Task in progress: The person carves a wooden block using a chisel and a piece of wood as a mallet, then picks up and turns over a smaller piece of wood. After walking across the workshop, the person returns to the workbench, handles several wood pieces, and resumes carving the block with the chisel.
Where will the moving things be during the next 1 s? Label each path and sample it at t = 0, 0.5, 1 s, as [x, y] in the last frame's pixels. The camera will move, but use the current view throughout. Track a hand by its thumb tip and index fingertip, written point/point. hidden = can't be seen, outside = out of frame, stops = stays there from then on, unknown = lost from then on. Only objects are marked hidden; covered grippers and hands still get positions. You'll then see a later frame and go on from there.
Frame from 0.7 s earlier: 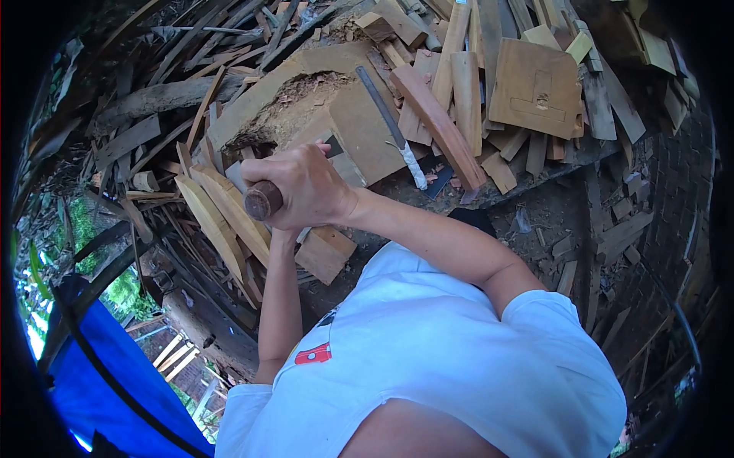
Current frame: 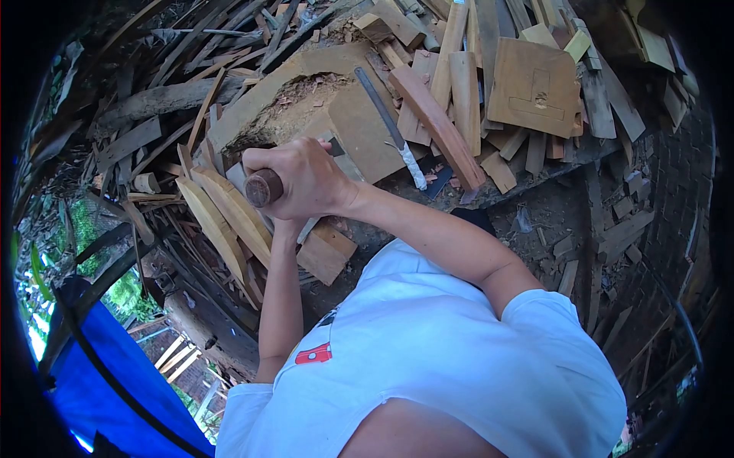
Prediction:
chisel with round wooden handle: [270, 190] [270, 190] [341, 254]
left hand: [322, 170]/[312, 147] [325, 181]/[311, 160] [355, 235]/[347, 226]
right hand: [258, 193]/[264, 176] [250, 206]/[256, 185] [327, 276]/[316, 281]

